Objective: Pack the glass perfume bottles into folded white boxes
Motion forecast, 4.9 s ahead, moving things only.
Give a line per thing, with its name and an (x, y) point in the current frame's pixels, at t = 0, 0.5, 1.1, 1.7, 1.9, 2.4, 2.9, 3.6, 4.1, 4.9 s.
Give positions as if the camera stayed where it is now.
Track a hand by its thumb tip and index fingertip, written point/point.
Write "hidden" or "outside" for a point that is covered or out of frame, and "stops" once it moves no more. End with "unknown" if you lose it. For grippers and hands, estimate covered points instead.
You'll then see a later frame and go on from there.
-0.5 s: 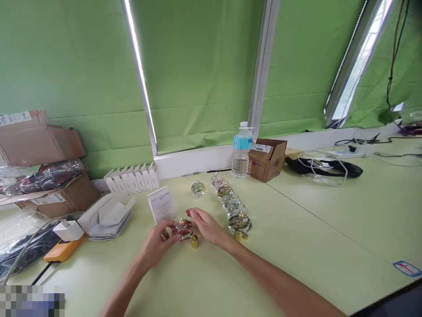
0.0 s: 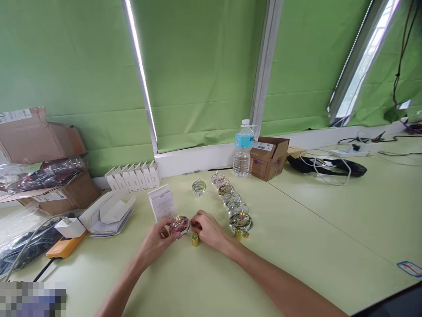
reddish glass perfume bottle: (180, 226) (182, 228) (183, 232) (182, 233) (182, 233) (183, 233) (184, 232) (186, 230) (187, 229) (189, 237)
gold bottle cap: (195, 240) (195, 240) (195, 240) (195, 240) (195, 240) (195, 240) (195, 240) (197, 229) (199, 221) (194, 223)
left hand: (181, 232)/(181, 225) (183, 233)/(183, 227) (188, 235)/(189, 233) (187, 235)/(189, 234) (187, 235)/(188, 234) (188, 236)/(189, 231) (188, 235)/(189, 232) (187, 235)/(188, 230) (187, 235)/(188, 230) (192, 240)/(193, 236)
right hand: (194, 228)/(190, 229) (199, 222)/(193, 223) (186, 222)/(180, 221) (187, 223)/(181, 228) (187, 223)/(181, 228) (186, 224)/(182, 232) (186, 224)/(183, 229) (190, 242)/(203, 239) (200, 221)/(196, 221) (189, 224)/(185, 229)

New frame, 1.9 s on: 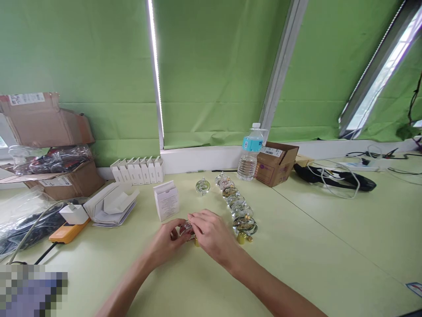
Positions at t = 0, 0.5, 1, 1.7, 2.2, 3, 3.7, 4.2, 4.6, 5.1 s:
white perfume box with red picture: (167, 201) (167, 201) (167, 201) (167, 201) (167, 201) (167, 201) (167, 201) (167, 199) (179, 208) (193, 221)
reddish glass perfume bottle: (187, 230) (189, 230) (189, 229) (191, 228) (191, 227) (195, 235) (193, 235) (195, 235) (199, 213) (201, 209)
gold bottle cap: (197, 242) (197, 242) (197, 242) (201, 229) (203, 220) (199, 221) (195, 222) (195, 224) (208, 206) (217, 208)
left hand: (192, 233)/(192, 232) (192, 234)/(193, 229) (192, 233)/(193, 230) (191, 232)/(191, 228) (191, 233)/(191, 228) (196, 239)/(196, 234) (184, 226)/(184, 221) (166, 210)/(157, 199) (176, 217)/(174, 207) (189, 229)/(192, 215)
right hand: (192, 221)/(185, 226) (191, 221)/(186, 229) (192, 222)/(187, 227) (193, 240)/(206, 238) (205, 220)/(201, 220) (195, 222)/(191, 226) (192, 235)/(193, 219) (195, 236)/(200, 234) (200, 216)/(200, 212) (207, 215)/(205, 202)

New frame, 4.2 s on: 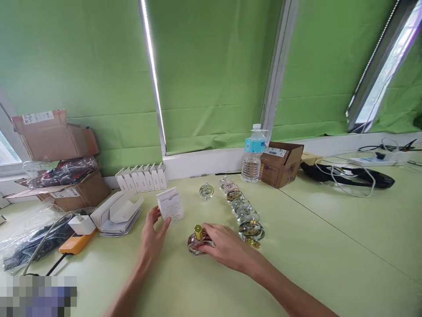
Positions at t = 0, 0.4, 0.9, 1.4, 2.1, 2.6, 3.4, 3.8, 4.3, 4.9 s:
white perfume box with red picture: (170, 206) (182, 215) (197, 228) (193, 226) (193, 228) (193, 229) (194, 226) (193, 223) (195, 226) (196, 229)
reddish glass perfume bottle: (199, 243) (201, 220) (202, 216) (195, 227) (194, 233) (192, 235) (192, 230) (193, 226) hidden hidden
gold bottle cap: (198, 232) (209, 213) (218, 215) (203, 223) (202, 234) (200, 232) (197, 230) (195, 225) (195, 221) hidden
left hand: (170, 217)/(160, 207) (179, 225)/(177, 214) (193, 237)/(195, 222) (190, 237)/(192, 228) (187, 239)/(190, 232) (185, 240)/(192, 228) (186, 238)/(189, 222) (184, 235)/(182, 222) (186, 234)/(188, 221) (186, 234)/(190, 221)
right hand: (199, 245)/(204, 242) (201, 224)/(203, 219) (208, 222)/(206, 209) (201, 236)/(196, 221) (199, 241)/(197, 233) (201, 236)/(197, 237) (203, 229)/(196, 226) (203, 229)/(197, 229) (208, 221)/(204, 216) (205, 222)/(201, 211)

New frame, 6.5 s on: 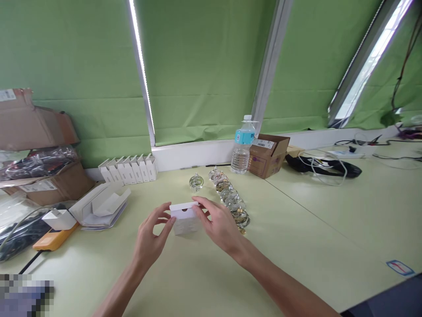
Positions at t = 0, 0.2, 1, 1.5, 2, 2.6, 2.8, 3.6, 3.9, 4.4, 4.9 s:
left hand: (173, 219)/(171, 204) (171, 217)/(171, 207) (173, 218)/(175, 211) (172, 218)/(175, 212) (171, 217)/(175, 211) (172, 219)/(176, 211) (173, 219)/(177, 211) (172, 221)/(179, 211) (175, 221)/(178, 211) (182, 231)/(184, 218) (176, 229)/(176, 219)
right hand: (196, 208)/(191, 199) (195, 209)/(189, 203) (197, 212)/(186, 205) (199, 212)/(186, 206) (195, 215)/(184, 207) (193, 213)/(184, 207) (194, 213)/(184, 207) (191, 216)/(188, 200) (178, 240)/(191, 196) (188, 230)/(183, 205) (191, 223)/(180, 203)

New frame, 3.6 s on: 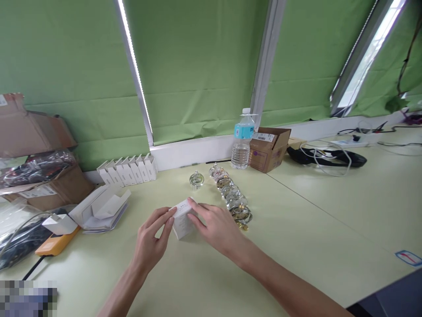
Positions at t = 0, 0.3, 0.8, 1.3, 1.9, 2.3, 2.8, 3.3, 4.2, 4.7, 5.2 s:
white perfume box with red picture: (183, 220) (184, 219) (182, 220) (180, 216) (167, 185) (166, 174) (164, 164) stops
white perfume box with olive picture: (151, 167) (151, 167) (151, 167) (151, 167) (151, 167) (151, 167) (151, 167) (151, 167) (151, 165) (149, 169) (148, 191)
left hand: (171, 221)/(178, 211) (174, 221)/(177, 210) (183, 231)/(184, 218) (177, 228)/(177, 218) (172, 229)/(168, 217) (176, 225)/(169, 212) (178, 226)/(171, 211) (176, 226)/(170, 211) (176, 226)/(170, 211) (172, 227)/(167, 211) (143, 218)/(141, 202)
right hand: (191, 216)/(188, 199) (179, 240)/(190, 195) (188, 229)/(183, 204) (192, 222)/(179, 202) (173, 188)/(166, 175) (170, 174)/(166, 163) (169, 170)/(164, 157) (170, 169)/(164, 156) (147, 171)/(148, 168) (148, 183)/(148, 182) (152, 215)/(146, 207)

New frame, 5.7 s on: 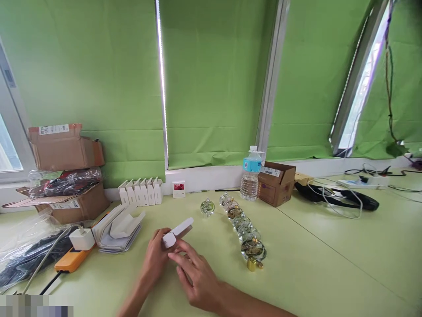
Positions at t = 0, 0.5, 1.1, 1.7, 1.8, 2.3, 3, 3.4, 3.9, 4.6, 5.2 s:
white perfume box with olive picture: (179, 232) (196, 241) (204, 239) stops
white folding cardboard insert: (126, 224) (126, 224) (131, 222) (129, 209) (132, 203) (176, 217) (206, 220) (193, 232) (199, 229) (205, 218) (200, 226)
left hand: (174, 244)/(173, 235) (195, 262)/(192, 252) (141, 228)/(137, 219) (137, 221)/(136, 221) (141, 220)/(140, 217) (177, 246)/(185, 242) (200, 270)/(203, 264) (181, 235)/(182, 227) (182, 235)/(182, 229) (188, 243)/(188, 234) (193, 249)/(187, 234)
right hand: (181, 271)/(169, 255) outside/(170, 311) (166, 313)/(176, 313) (168, 300)/(172, 303) (171, 289)/(166, 288) (189, 247)/(185, 224) (218, 223)/(212, 218) (211, 232)/(204, 226) (210, 230)/(206, 224) (217, 224)/(217, 212) (211, 231)/(209, 217)

